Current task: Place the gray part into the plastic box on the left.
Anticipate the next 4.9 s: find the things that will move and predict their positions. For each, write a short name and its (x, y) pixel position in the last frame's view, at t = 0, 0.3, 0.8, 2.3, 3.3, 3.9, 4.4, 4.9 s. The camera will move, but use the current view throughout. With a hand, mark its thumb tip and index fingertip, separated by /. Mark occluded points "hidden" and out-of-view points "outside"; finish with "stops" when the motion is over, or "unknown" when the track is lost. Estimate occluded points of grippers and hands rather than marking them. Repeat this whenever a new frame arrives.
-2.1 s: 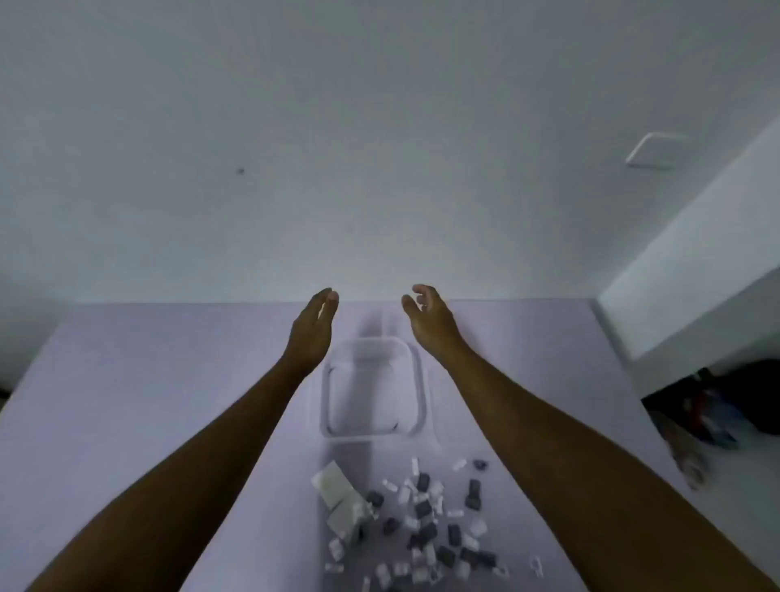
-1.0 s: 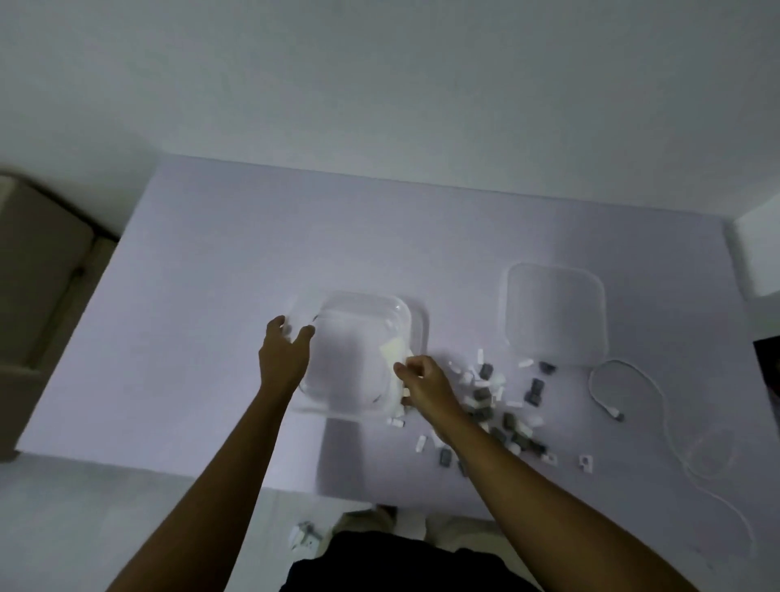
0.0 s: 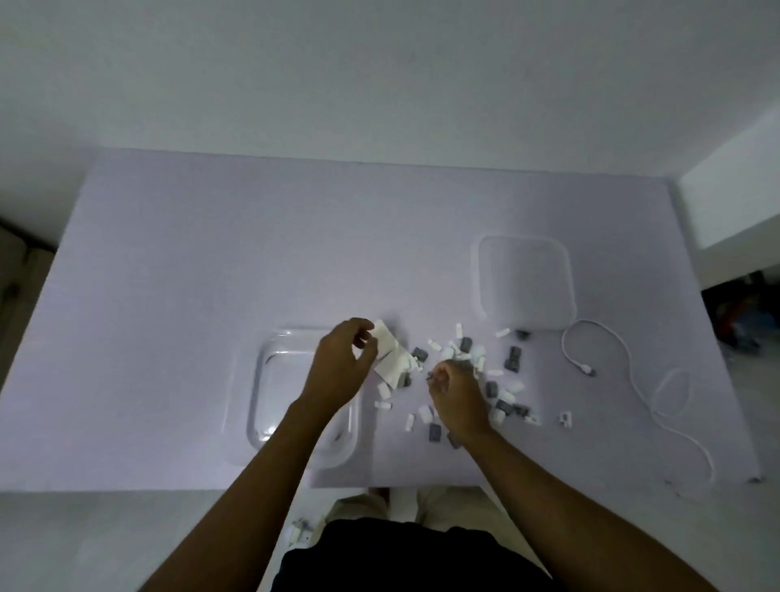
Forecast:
bunch of gray plastic parts: hidden hidden (447, 366) (504, 384) (518, 369) (568, 361) (576, 363) (530, 342)
bunch of gray plastic parts: hidden hidden hidden (431, 355) (467, 363) hidden hidden (484, 346)
left hand: (379, 343)/(375, 331) (413, 368)/(408, 364) (421, 363)/(409, 355) (447, 365)/(441, 360) (472, 362)/(461, 368) (486, 342)/(499, 348) (525, 340)/(507, 352) (488, 336)/(487, 347)
right hand: (434, 383)/(434, 380) (445, 385)/(433, 373) (447, 366)/(449, 363) (506, 356)/(497, 363) (507, 370)/(523, 373) (570, 349)/(569, 362) (571, 342)/(567, 353) (525, 345)/(531, 339)

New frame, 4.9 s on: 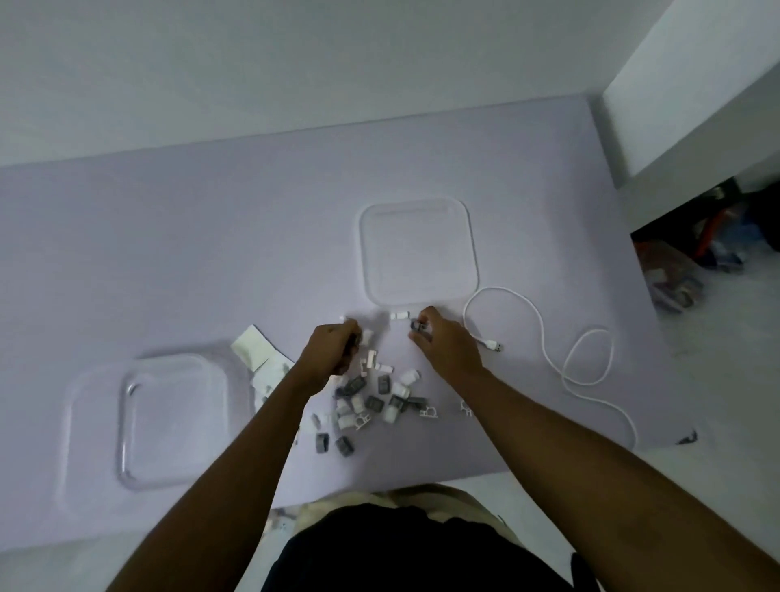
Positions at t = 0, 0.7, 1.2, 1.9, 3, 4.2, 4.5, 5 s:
bunch of gray plastic parts: (420, 326) (419, 375) (402, 377) (396, 380) (159, 426) (133, 460) stops
bunch of gray plastic parts: (350, 345) (320, 381) (326, 377) (333, 371) hidden (127, 470) stops
left hand: (356, 333)/(351, 347) (324, 379)/(339, 384) (342, 376)/(335, 386) (336, 368)/(331, 390) (130, 458)/(128, 453) (56, 423)/(93, 415) (54, 410)/(70, 401) (240, 418)/(244, 410)
right hand: (413, 331)/(423, 322) (408, 341)/(402, 367) (382, 377)/(393, 383) (386, 364)/(382, 375) (147, 400)/(144, 414) (128, 464)/(140, 441) (149, 454)/(143, 428) (327, 450)/(325, 436)

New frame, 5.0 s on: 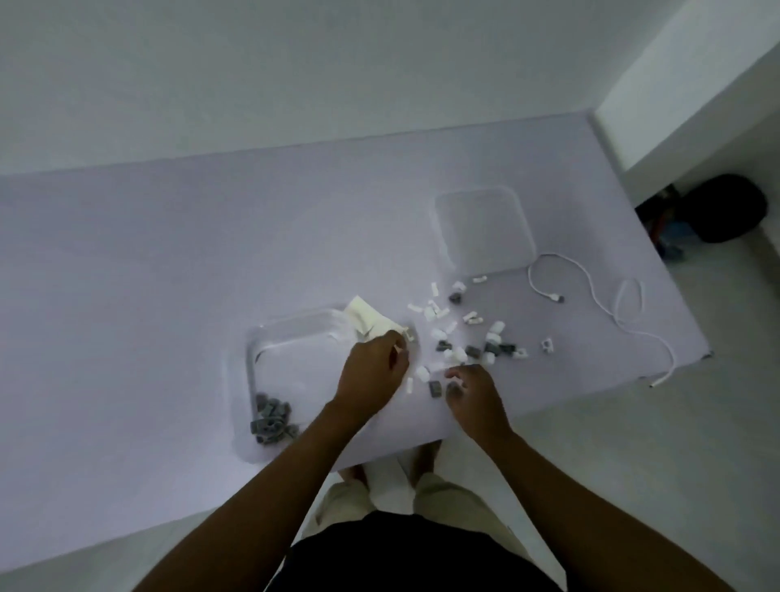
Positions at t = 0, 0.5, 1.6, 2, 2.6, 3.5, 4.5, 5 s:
bunch of gray plastic parts: (455, 388) (484, 387) (518, 340) (531, 351) (495, 351) (521, 340) (481, 325) (341, 351)
left hand: (407, 348)/(403, 345) (455, 390)/(439, 378) (456, 346)/(445, 341) (451, 344)/(449, 343) (453, 357)/(441, 343) (459, 305)/(445, 311) (402, 320)/(397, 331) (285, 416)/(275, 412)
right hand: (451, 389)/(448, 377) (484, 384)/(487, 375) (512, 340)/(517, 343) (527, 325)/(529, 340) (500, 355)/(492, 340) (522, 322)/(517, 329) (469, 319)/(473, 327) (318, 349)/(328, 362)

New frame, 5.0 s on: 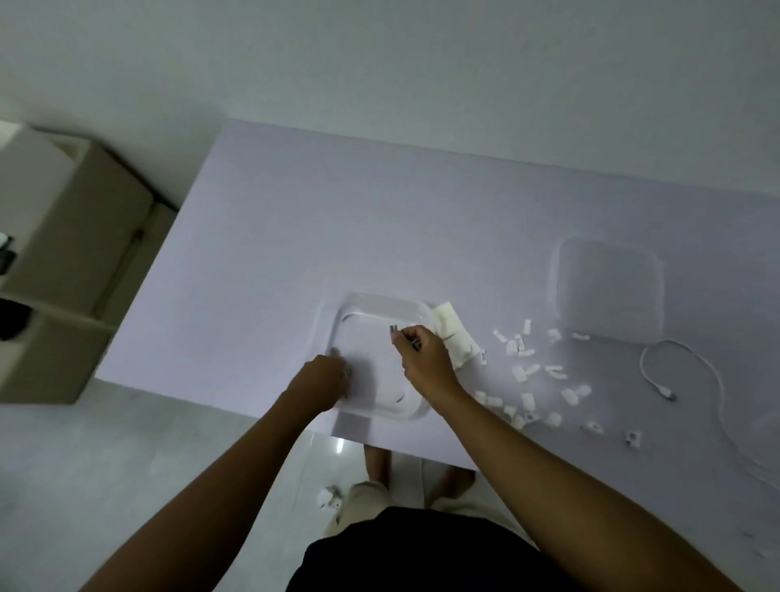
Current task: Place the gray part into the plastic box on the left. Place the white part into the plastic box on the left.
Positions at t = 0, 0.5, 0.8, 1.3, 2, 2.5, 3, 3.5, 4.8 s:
bunch of gray plastic parts: (412, 341) (370, 369) (344, 374) (346, 383) (351, 377) (341, 373) stops
bunch of white plastic parts: hidden hidden hidden hidden hidden hidden hidden (541, 374) (565, 386)
left hand: (344, 374)/(338, 367) (327, 343)/(320, 346) (306, 322)/(318, 326) (308, 321)/(325, 332) (314, 321)/(323, 336) (449, 345)/(449, 335) (489, 406)/(489, 384) (494, 392)/(501, 386) (488, 377)/(473, 364)
right hand: (394, 329)/(398, 345) (362, 354)/(362, 364) (340, 360)/(339, 366) (379, 372)/(379, 365) (361, 380)/(361, 359) (472, 368)/(467, 360) (505, 419)/(508, 393) (542, 381)/(541, 371) (556, 369)/(555, 381)

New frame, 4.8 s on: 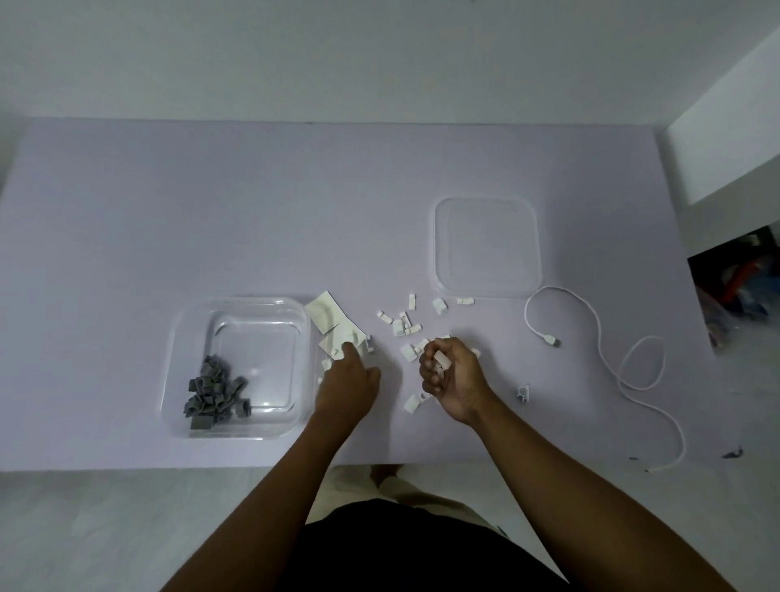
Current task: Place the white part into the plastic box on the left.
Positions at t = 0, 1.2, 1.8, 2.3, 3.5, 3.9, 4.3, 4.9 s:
bunch of white plastic parts: hidden (385, 351) hidden hidden (379, 338) (357, 346) (341, 347) hidden
bunch of white plastic parts: (441, 360) (466, 345) (472, 320) (444, 310) (452, 331) (452, 346) (441, 352) (453, 358)
left hand: (368, 366)/(354, 355) (387, 342)/(386, 344) (404, 323)/(385, 332) (408, 314)/(390, 319) (392, 314)/(386, 347) (370, 331)/(371, 350) (359, 326)/(352, 340) (350, 318)/(344, 333)
right hand: (432, 344)/(430, 357) (461, 335)/(457, 344) (457, 313)/(454, 320) (430, 308)/(442, 304) (443, 306)/(442, 320) (445, 321)/(444, 332) (435, 327)/(433, 339) (444, 329)/(441, 342)

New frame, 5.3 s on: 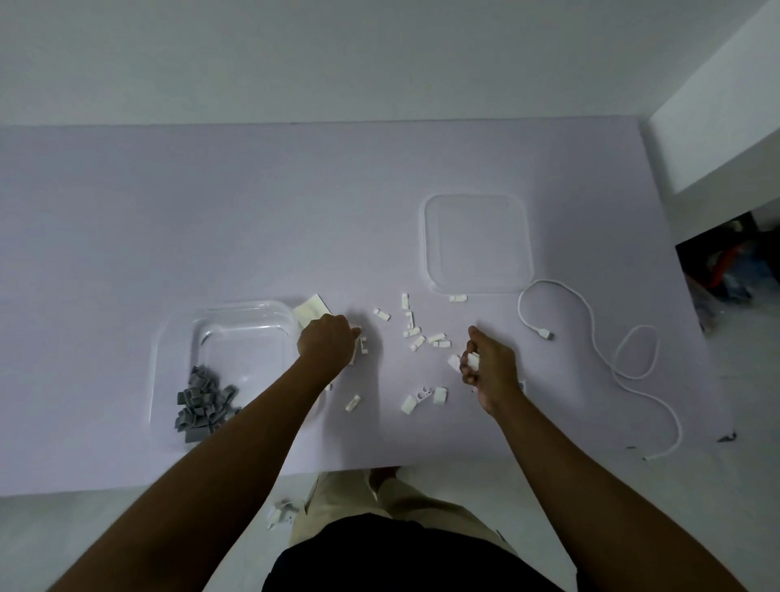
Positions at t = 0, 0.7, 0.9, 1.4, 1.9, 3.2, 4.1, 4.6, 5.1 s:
bunch of white plastic parts: hidden (366, 333) (283, 331) (291, 393) (280, 404) (270, 407) stops
bunch of white plastic parts: (472, 363) (457, 361) (442, 358) (360, 359) (328, 363) (279, 396) stops
few white plastic clips: (423, 398) (423, 398) (423, 398) (423, 398) (423, 398) (423, 398) (415, 392) (431, 393) (433, 377)
small white plastic parts: hidden hidden hidden (476, 398) (476, 398) (476, 398) (465, 387) (492, 394) (490, 388)
left hand: (356, 324)/(336, 334) (372, 331)/(360, 353) (298, 329)/(297, 352) (290, 396)/(287, 399) (266, 428)/(273, 391) (188, 338)/(178, 314) (420, 396)/(412, 389) (449, 405)/(433, 372) (438, 373)/(437, 373)
right hand: (469, 332)/(467, 351) (450, 364)/(457, 362) (434, 336)/(435, 349) (359, 331)/(350, 344) (320, 340)/(313, 348) (276, 384)/(273, 378) (462, 393)/(461, 378) (518, 370)/(516, 394) (478, 385)/(488, 394)

